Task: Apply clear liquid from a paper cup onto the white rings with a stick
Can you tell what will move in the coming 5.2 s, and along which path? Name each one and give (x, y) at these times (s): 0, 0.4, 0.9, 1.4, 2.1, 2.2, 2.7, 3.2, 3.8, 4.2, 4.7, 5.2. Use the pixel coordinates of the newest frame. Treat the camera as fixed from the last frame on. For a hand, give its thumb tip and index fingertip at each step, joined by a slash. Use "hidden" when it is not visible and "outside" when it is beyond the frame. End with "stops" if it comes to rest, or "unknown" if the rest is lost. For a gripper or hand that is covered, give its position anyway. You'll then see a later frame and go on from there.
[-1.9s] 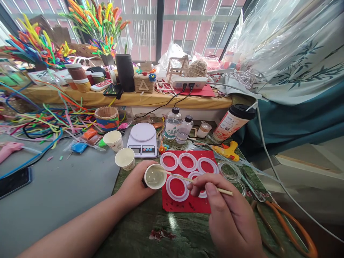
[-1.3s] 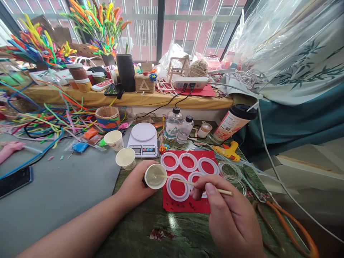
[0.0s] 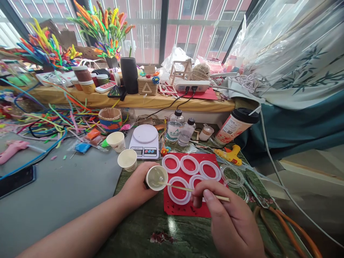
thin wooden stick: (195, 191) (191, 191) (196, 186) (198, 186) (194, 192) (192, 183) (194, 185) (196, 191) (190, 188) (194, 187) (191, 192) (192, 195)
right hand: (204, 186)/(193, 195) (205, 189)/(193, 199) (206, 187)/(192, 196) (208, 186)/(195, 194) (204, 189)/(191, 199) (205, 188)/(192, 196) (207, 189)/(193, 194) (205, 189)/(192, 197) (203, 193)/(189, 199) (204, 191)/(192, 200) (205, 189)/(193, 199) (205, 193)/(194, 205)

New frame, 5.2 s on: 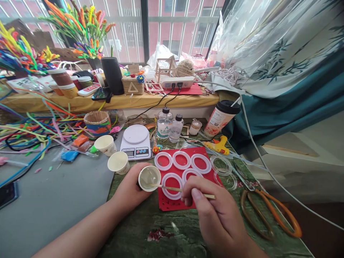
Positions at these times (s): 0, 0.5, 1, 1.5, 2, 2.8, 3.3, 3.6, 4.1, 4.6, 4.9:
thin wooden stick: (181, 191) (185, 184) (180, 178) (186, 168) (184, 169) (193, 170) (180, 174) (191, 173) (184, 178) (189, 174) (189, 175)
right hand: (192, 187)/(182, 200) (194, 185)/(183, 196) (195, 169)/(187, 182) (211, 160)/(204, 168) (204, 164)/(197, 173) (214, 166)/(210, 174) (199, 165)/(192, 176) (213, 167)/(208, 175) (202, 172)/(195, 183) (207, 172)/(199, 181) (207, 168)/(202, 177)

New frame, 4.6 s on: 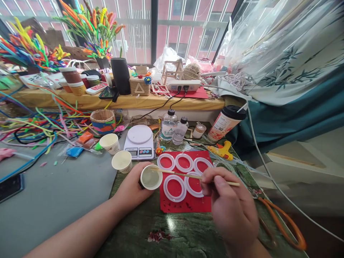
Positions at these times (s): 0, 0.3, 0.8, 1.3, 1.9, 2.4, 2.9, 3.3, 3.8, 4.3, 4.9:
thin wooden stick: (193, 176) (193, 177) (193, 178) (185, 183) (199, 178) (188, 184) stops
right hand: (211, 176)/(204, 184) (212, 172)/(206, 180) (215, 173)/(210, 181) (202, 176)/(194, 186) (216, 175)/(209, 181) (205, 178)/(195, 188) (205, 181)/(192, 192) (202, 183)/(190, 194) (202, 182)/(191, 194) (201, 180)/(191, 192) (201, 180)/(190, 191)

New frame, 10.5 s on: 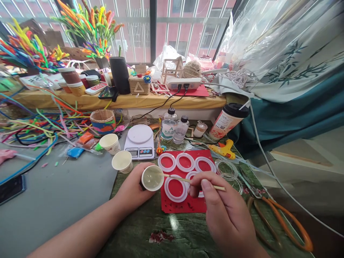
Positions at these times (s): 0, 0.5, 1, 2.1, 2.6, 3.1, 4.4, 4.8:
thin wooden stick: (191, 181) (189, 186) (185, 186) (185, 177) (199, 169) (209, 171) (183, 182) (169, 180)
left hand: (156, 183)/(157, 170) (156, 184)/(157, 170) (157, 185)/(158, 171) (155, 184)/(155, 168) (155, 181)/(153, 165) (155, 181)/(154, 166) (156, 184)/(154, 167) (155, 187)/(150, 165)
right hand: (200, 180)/(188, 190) (202, 181)/(190, 192) (199, 180)/(188, 190) (202, 167)/(196, 177) (227, 165)/(222, 173) (236, 169)/(233, 178) (199, 181)/(186, 190) (178, 171)/(171, 181)

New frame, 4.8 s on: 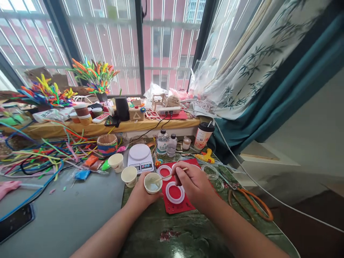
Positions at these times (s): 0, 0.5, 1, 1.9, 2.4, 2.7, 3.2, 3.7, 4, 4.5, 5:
thin wooden stick: (171, 176) (168, 175) (174, 180) (180, 183) (176, 177) (173, 177) (170, 169) (173, 171) (170, 171) (172, 168) (173, 170)
left hand: (160, 194)/(153, 175) (161, 194)/(160, 181) (163, 194)/(159, 180) (164, 197)/(157, 179) (163, 194)/(159, 180) (160, 192)/(158, 178) (159, 188)/(157, 176) stops
right hand: (175, 168)/(172, 177) (172, 165)/(169, 174) (179, 172)/(174, 183) (188, 175)/(179, 182) (178, 168)/(176, 184) (171, 171)/(175, 188) (172, 164)/(170, 178) (173, 162)/(171, 175) stops

